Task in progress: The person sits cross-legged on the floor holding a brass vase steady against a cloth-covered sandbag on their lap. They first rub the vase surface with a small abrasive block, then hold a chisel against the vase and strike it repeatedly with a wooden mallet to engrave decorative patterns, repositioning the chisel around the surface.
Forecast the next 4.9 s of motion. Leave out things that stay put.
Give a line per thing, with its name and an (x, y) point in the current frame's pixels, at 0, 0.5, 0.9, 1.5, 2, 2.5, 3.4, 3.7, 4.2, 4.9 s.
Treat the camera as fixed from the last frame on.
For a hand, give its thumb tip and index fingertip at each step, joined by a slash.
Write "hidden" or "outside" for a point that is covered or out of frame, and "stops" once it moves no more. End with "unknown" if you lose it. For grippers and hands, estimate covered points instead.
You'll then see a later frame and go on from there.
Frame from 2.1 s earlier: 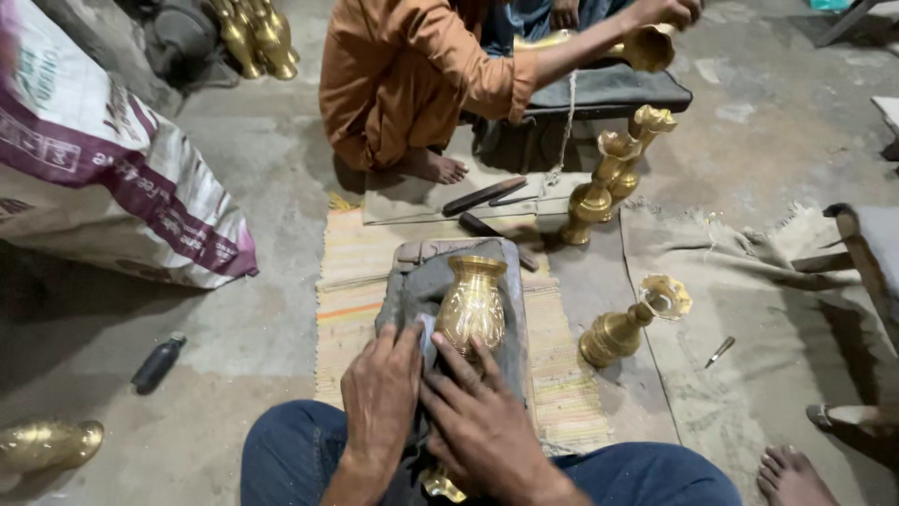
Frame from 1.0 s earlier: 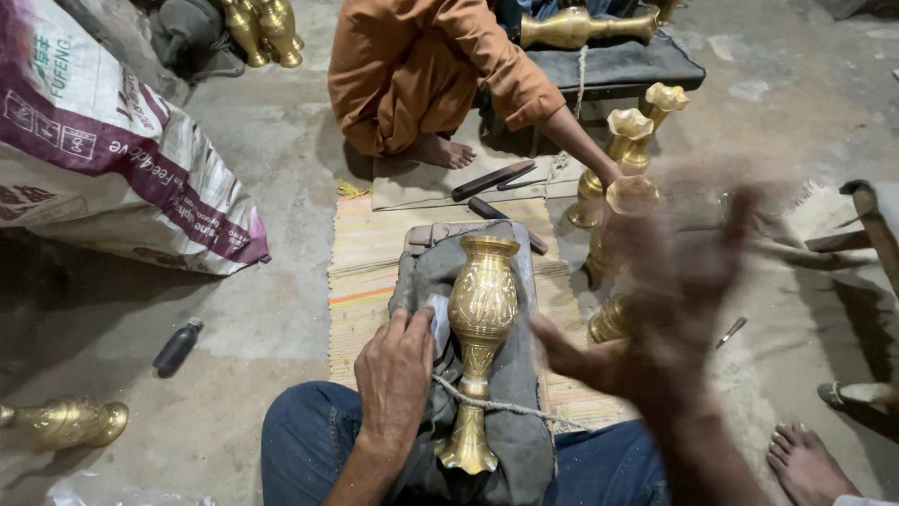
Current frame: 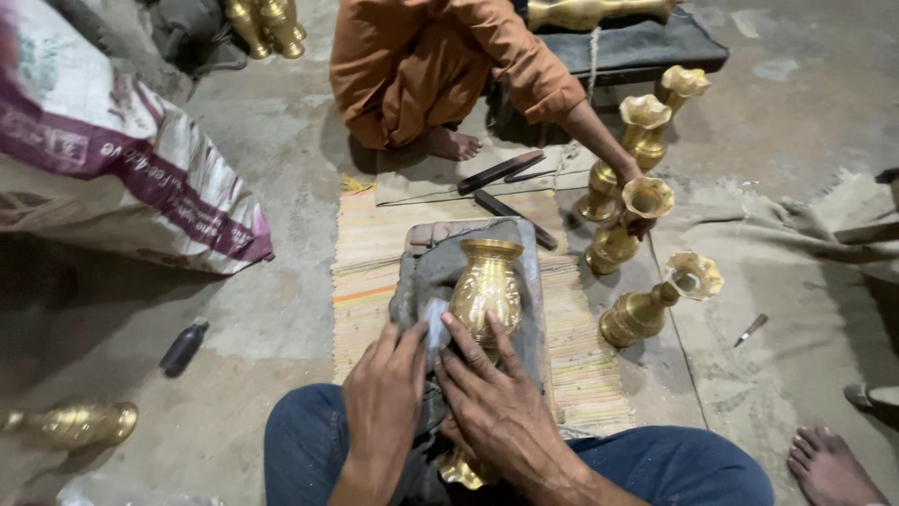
left hand: (423, 350)/(419, 326) (426, 366)/(422, 339) (425, 364)/(421, 340) (428, 353)/(424, 328) (430, 340)/(425, 318) (427, 334)/(422, 310) (427, 340)/(423, 314) (427, 345)/(423, 321) (427, 338)/(423, 316) (414, 367)/(410, 342)

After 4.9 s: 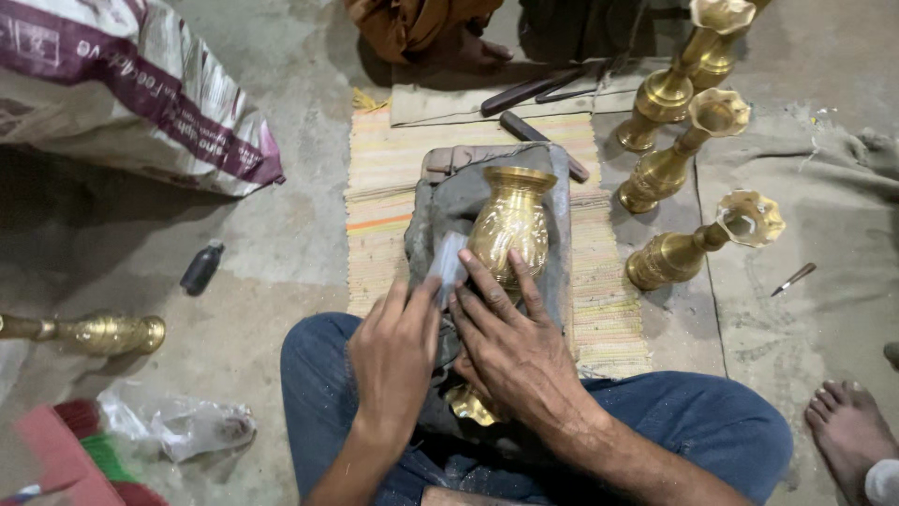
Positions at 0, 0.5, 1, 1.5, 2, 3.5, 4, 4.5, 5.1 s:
small thin metal chisel: hidden hidden (530, 256) (506, 271) (506, 266) (457, 266) hidden hidden hidden
left hand: (435, 305)/(431, 279) (446, 272)/(447, 244) (515, 286)/(514, 251) (498, 290)/(509, 272) (501, 288)/(512, 272) (451, 279)/(451, 260) (459, 297)/(454, 271) (464, 281)/(462, 256) (463, 286)/(460, 259)
right hand: (460, 363)/(460, 295) (466, 363)/(462, 295) (576, 252)/(561, 216) (524, 275)/(516, 261) (526, 267)/(517, 254) (488, 308)/(490, 284) (485, 337)/(473, 291) (487, 341)/(473, 296) (819, 221)/(752, 126)

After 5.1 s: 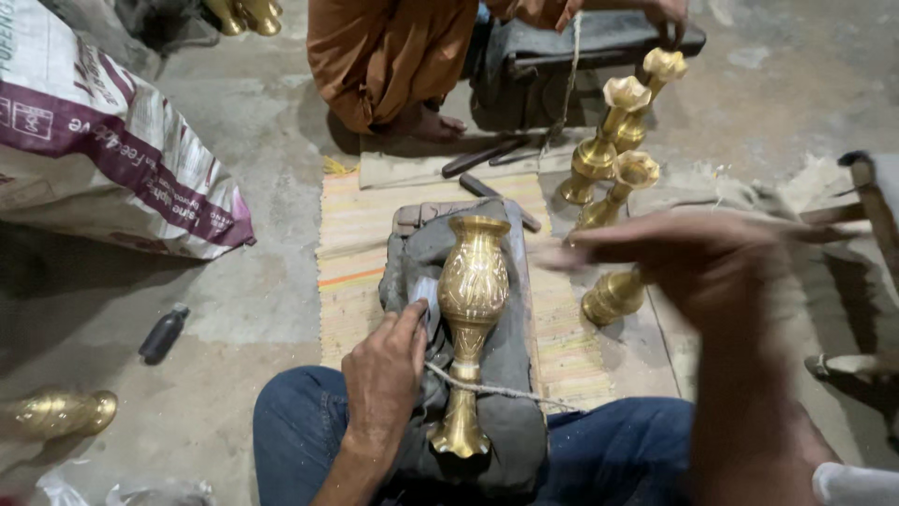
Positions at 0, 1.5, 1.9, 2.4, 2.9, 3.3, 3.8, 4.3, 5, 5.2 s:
right hand: (676, 247)/(627, 184) (443, 395)/(433, 344) (603, 176)/(595, 109) (446, 333)/(442, 311) (656, 169)/(768, 75) (741, 148)/(810, 60) (809, 135)/(858, 56) (708, 312)/(652, 280) (451, 378)/(437, 337) (452, 383)/(435, 331)

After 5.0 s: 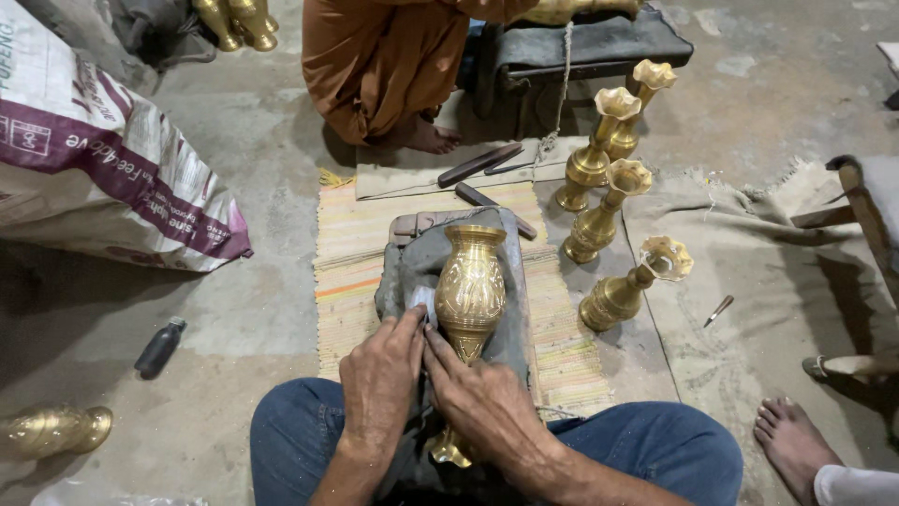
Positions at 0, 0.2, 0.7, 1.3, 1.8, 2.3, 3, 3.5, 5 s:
left hand: (422, 333)/(417, 309) (418, 346)/(416, 318) (419, 335)/(413, 312) (421, 335)/(415, 307) (420, 339)/(414, 316) (421, 336)/(414, 314) (418, 341)/(414, 319) (419, 325)/(414, 306) (416, 352)/(411, 330)

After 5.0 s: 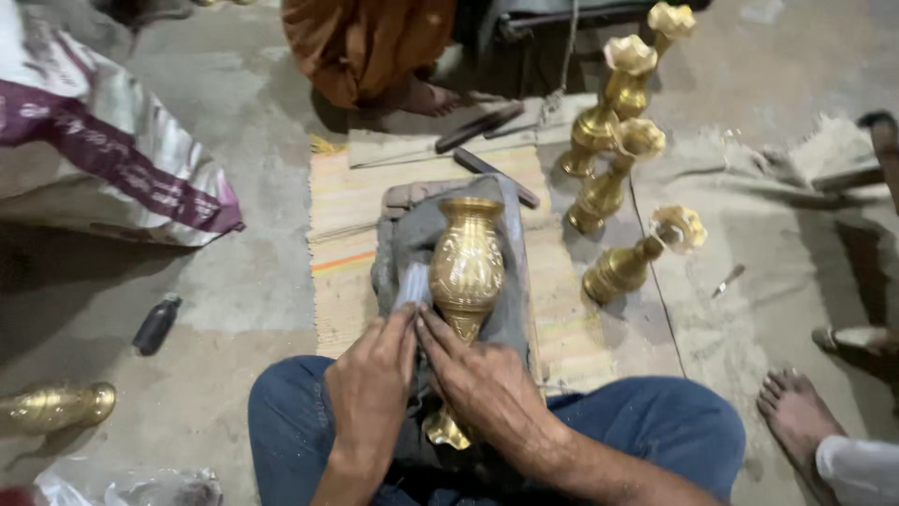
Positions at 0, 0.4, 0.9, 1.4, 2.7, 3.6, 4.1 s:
left hand: (412, 332)/(406, 309) (413, 327)/(408, 304) (414, 322)/(407, 300) (414, 309)/(409, 290) (405, 317)/(410, 293) (413, 314)/(409, 291) (417, 304)/(412, 281)
right hand: (441, 376)/(427, 321) (440, 373)/(426, 320) (449, 324)/(446, 295) (438, 366)/(430, 332) (427, 372)/(421, 318) (439, 373)/(431, 323) (438, 370)/(430, 325)

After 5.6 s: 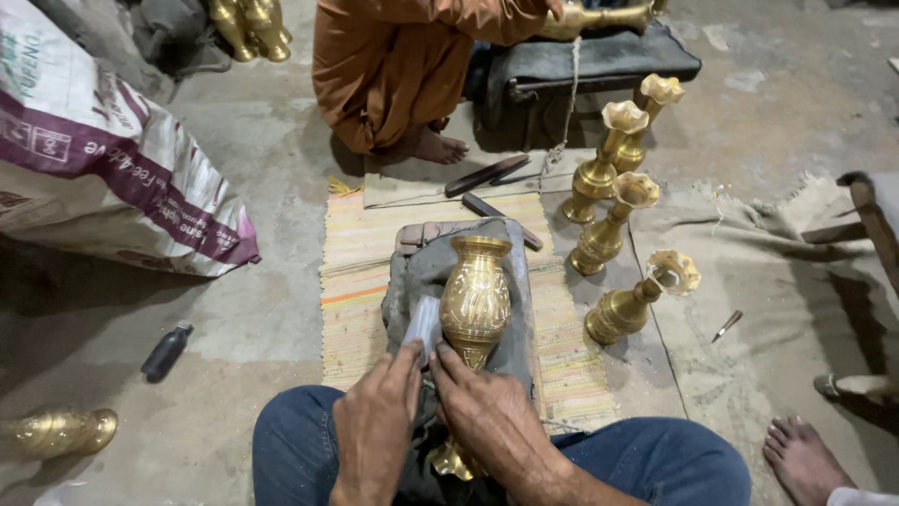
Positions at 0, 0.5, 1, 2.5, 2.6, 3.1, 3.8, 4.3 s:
left hand: (420, 363)/(416, 340) (418, 367)/(413, 341) (420, 355)/(416, 335) (425, 331)/(419, 310) (420, 351)/(415, 330) (415, 364)/(411, 341) (419, 332)/(415, 309) (420, 330)/(416, 309)

